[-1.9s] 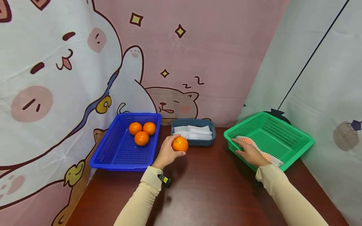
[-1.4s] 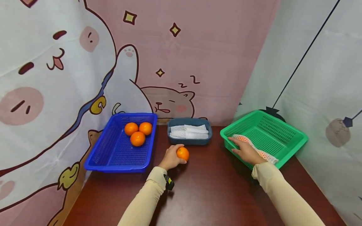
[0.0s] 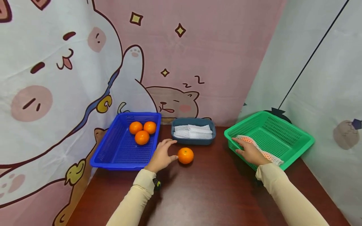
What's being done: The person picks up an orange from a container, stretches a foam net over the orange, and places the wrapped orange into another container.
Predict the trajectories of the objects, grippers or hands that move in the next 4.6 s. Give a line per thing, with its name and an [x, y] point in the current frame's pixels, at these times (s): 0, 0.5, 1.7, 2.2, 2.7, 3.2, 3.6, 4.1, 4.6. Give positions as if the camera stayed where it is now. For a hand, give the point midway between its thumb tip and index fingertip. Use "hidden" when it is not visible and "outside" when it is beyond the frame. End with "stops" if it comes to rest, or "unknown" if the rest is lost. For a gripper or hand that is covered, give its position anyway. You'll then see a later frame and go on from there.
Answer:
white foam net: [200, 129] [200, 129] [200, 129] [200, 129] [195, 128] [196, 130] [198, 129] [199, 125] [209, 128]
left hand: [181, 149] [160, 149] [161, 154] stops
right hand: [238, 144] [238, 144] [221, 129] [202, 128] [198, 130] [199, 131] [201, 129] [205, 125] [215, 127]

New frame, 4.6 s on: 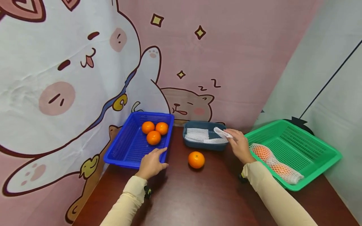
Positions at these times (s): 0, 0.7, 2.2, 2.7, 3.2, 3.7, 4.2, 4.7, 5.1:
white foam net: [223, 134] [215, 149] [205, 167] [206, 169] [209, 169] [212, 167] [215, 165] stops
left hand: [172, 157] [181, 152] [205, 164] [210, 169] [215, 169] [209, 162] [200, 157] [202, 159] [201, 155]
right hand: [230, 133] [222, 148] [215, 161] [211, 163] [212, 167] [212, 164] [217, 163] stops

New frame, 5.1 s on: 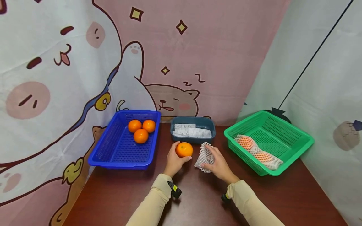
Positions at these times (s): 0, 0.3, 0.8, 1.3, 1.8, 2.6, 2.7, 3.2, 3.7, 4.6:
orange: [184, 150] [190, 147] [200, 153] [197, 155] [194, 157] [192, 156] [192, 156] [186, 152] [188, 155] [200, 160]
white foam net: [205, 157] [203, 156] [201, 154] [202, 152] [200, 153] [194, 150] [194, 149] [189, 151] [190, 155] [197, 160]
left hand: [189, 149] [194, 146] [204, 153] [201, 155] [198, 157] [196, 154] [195, 154] [190, 151] [190, 153] [194, 156]
right hand: [206, 155] [204, 154] [202, 154] [205, 151] [207, 151] [206, 152] [204, 153] [195, 164] [200, 160] [203, 158]

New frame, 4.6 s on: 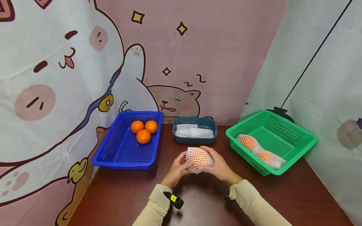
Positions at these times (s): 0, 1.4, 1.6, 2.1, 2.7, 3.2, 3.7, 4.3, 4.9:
orange: [201, 159] [204, 162] [206, 162] [209, 162] [224, 158] [252, 140] [267, 135] [274, 140] [272, 144]
white foam net: [199, 159] [201, 161] [202, 161] [206, 161] [221, 156] [248, 138] [263, 133] [271, 138] [270, 143]
left hand: [195, 156] [181, 154] [174, 153] [164, 153] stops
right hand: [204, 157] [206, 160] [207, 160] [211, 161] [227, 155] [255, 139] [270, 133] [277, 138] [277, 143]

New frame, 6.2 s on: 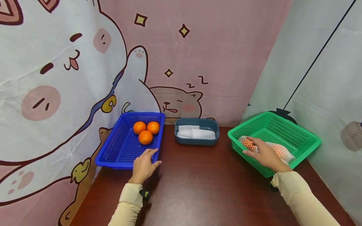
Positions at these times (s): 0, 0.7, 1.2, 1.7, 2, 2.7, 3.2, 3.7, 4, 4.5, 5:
orange: [145, 137] [145, 137] [145, 137] [145, 137] [145, 137] [146, 137] [148, 137] [150, 139] [150, 134] [164, 126] [187, 145]
left hand: [164, 156] [163, 156] [164, 156] [159, 143] [157, 132] [154, 132] [154, 138] [155, 139] [156, 133] [170, 125] [193, 144]

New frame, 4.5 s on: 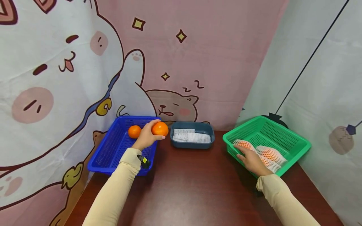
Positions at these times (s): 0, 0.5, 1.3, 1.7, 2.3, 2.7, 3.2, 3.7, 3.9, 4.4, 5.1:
orange: [160, 129] [183, 149] [189, 164] [189, 164] [193, 165] stops
left hand: [167, 129] [189, 148] [195, 164] [196, 163] [197, 164] [197, 164] [196, 162] [183, 147] [175, 144] [164, 148] [160, 150]

